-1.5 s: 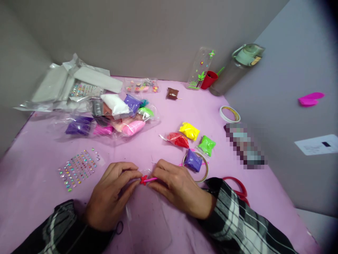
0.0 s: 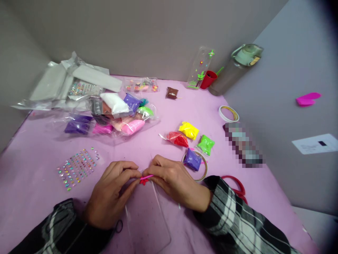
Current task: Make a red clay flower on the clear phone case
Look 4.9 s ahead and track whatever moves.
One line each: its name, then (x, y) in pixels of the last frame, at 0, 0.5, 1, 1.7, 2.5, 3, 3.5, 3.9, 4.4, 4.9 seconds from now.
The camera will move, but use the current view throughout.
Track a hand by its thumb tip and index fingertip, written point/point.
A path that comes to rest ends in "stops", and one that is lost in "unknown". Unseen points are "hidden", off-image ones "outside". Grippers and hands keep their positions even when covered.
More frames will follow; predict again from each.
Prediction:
thin pink sculpting stick: (149, 176) (149, 176) (149, 176) (150, 175) (150, 175) (150, 175) (155, 165) (148, 196) (151, 199) (150, 200)
left hand: (136, 178)/(142, 177) (137, 178)/(142, 178) (137, 178)/(142, 178) (137, 176)/(143, 177) (137, 178)/(141, 174) (137, 178)/(142, 174) (134, 180)/(136, 167) (136, 191)/(143, 189) (131, 181)/(134, 183) (130, 197)/(128, 196)
right hand: (148, 177)/(143, 178) (148, 176)/(142, 178) (148, 177)/(143, 178) (148, 177)/(145, 179) (148, 176)/(146, 180) (147, 176)/(145, 178) (156, 170)/(152, 177) (146, 196)/(144, 205) (147, 196)/(143, 204) outside

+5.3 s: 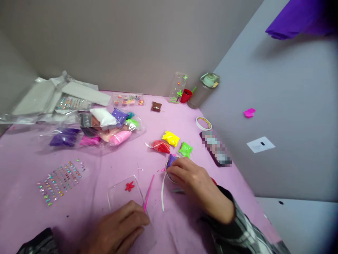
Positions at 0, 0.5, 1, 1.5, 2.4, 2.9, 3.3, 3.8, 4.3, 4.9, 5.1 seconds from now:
thin pink sculpting stick: (149, 193) (158, 191) stops
pink plastic clay knife: (163, 171) (166, 165) (170, 158) (131, 208) (136, 183) (136, 184) (136, 185) (136, 185) (138, 183) (144, 186) (139, 193)
left hand: (140, 224)/(150, 230) (147, 238)/(157, 239) (137, 215)/(146, 218) (133, 210)/(138, 216) (131, 199)/(127, 178) (131, 197)/(128, 178) (130, 199)/(129, 179) (131, 199)/(129, 178) (131, 199)/(129, 179) (123, 190)/(121, 172) (122, 192)/(122, 183)
right hand: (172, 174)/(168, 176) (169, 171)/(166, 176) (174, 158)/(172, 161) (128, 224)/(132, 206) (150, 194)/(138, 186) (149, 195)/(139, 188) (146, 193)/(138, 190) (148, 194)/(139, 186) (148, 192)/(140, 185) (144, 187)/(136, 186) (140, 195)/(129, 195)

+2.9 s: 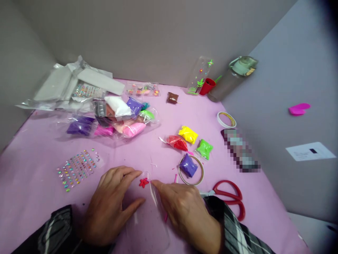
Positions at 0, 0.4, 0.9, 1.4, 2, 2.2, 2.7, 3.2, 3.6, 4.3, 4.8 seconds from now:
pink plastic clay knife: (150, 181) (149, 182) (150, 182) (151, 180) (160, 186) (155, 194) (149, 198) (142, 191) (142, 190) (141, 192) (148, 212)
clear phone case: (146, 214) (146, 214) (146, 214) (146, 214) (146, 214) (146, 214) (144, 219) (140, 217) (140, 217) (140, 218) (141, 221)
small scrap of red clay: hidden hidden hidden hidden hidden hidden hidden hidden hidden (138, 188) (128, 199)
left hand: (144, 194)/(142, 174) (143, 196)/(142, 175) (144, 195)/(142, 174) (144, 196)/(142, 175) (137, 187)/(134, 167) (136, 190)/(136, 179) (134, 198)/(137, 204) (134, 195)/(133, 205) (134, 196)/(133, 206) (134, 196)/(132, 204) (137, 202)/(132, 188)
right hand: (163, 194)/(152, 186) (160, 192)/(152, 188) (162, 193)/(153, 184) (162, 191)/(154, 183) (160, 186)/(150, 184) (156, 197)/(144, 194) (160, 215)/(150, 199) (153, 209)/(143, 196) (153, 206)/(142, 194) (148, 209)/(140, 196) (151, 216)/(140, 212)

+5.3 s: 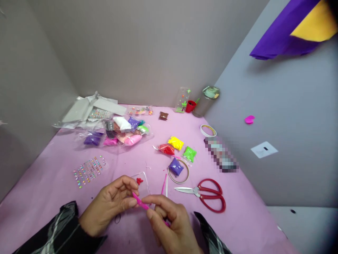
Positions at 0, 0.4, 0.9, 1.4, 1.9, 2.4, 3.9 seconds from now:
pink plastic clay knife: (145, 206) (167, 195) (167, 203) stops
left hand: (140, 198)/(134, 190) (146, 210)/(146, 217) (144, 203)/(141, 213) (157, 152)/(156, 154) (159, 146)/(159, 147) (161, 152)/(169, 153) (157, 150)/(159, 149)
right hand: (148, 206)/(140, 205) (172, 196)/(170, 203) (175, 190)/(172, 191) (168, 153)/(166, 148) (167, 157)/(163, 148) (166, 157)/(163, 149) (164, 157)/(162, 152)

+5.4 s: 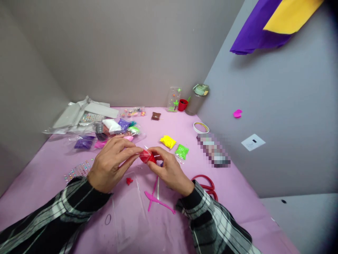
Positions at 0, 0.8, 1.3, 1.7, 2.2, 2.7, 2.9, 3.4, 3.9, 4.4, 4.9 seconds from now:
pink plastic clay knife: (159, 202) (159, 202) (159, 202) (159, 202) (159, 202) (159, 202) (159, 202) (159, 202) (159, 202) (159, 202) (153, 197)
clear phone case: (129, 207) (129, 207) (126, 205) (113, 199) (107, 203) (105, 204) (106, 204) (106, 202) (103, 203) (106, 199) (105, 187)
red clay flower: (129, 181) (129, 181) (128, 183) (124, 174) (122, 176) (120, 178) (120, 179) (120, 178) (119, 181) (119, 173) (116, 167)
bag of red clay: (147, 157) (155, 152) stops
left hand: (137, 153)/(144, 151) (126, 164)/(126, 158) (120, 185)/(118, 183) (115, 174)/(117, 169) (114, 174)/(119, 174) (116, 176)/(121, 177) (116, 176)/(121, 178) (115, 176)/(116, 169) (121, 176)/(119, 164) (114, 173)/(117, 163) (113, 172)/(115, 161)
right hand: (148, 162)/(145, 154) (155, 156)/(155, 150) (140, 180)/(134, 174) (129, 180)/(129, 173) (127, 182)/(128, 181) (126, 184)/(126, 182) (126, 184)/(126, 183) (126, 184)/(126, 183) (123, 186)/(123, 185) (144, 168)/(145, 171) (154, 195)/(154, 200)

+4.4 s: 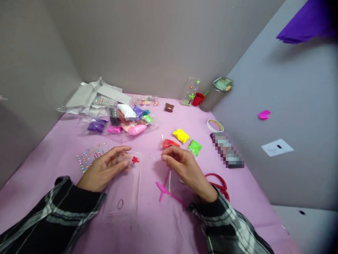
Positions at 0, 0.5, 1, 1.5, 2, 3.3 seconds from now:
pink plastic clay knife: (171, 195) (163, 186) (138, 146) (137, 148) (136, 147) (138, 158)
clear phone case: (124, 185) (123, 172) (125, 168) stops
red clay flower: (135, 160) (132, 153) stops
right hand: (161, 159)/(161, 162) (166, 186)/(166, 191) (146, 148)/(139, 149) (143, 150)/(139, 152) (143, 148)/(139, 152) (142, 155)/(139, 161)

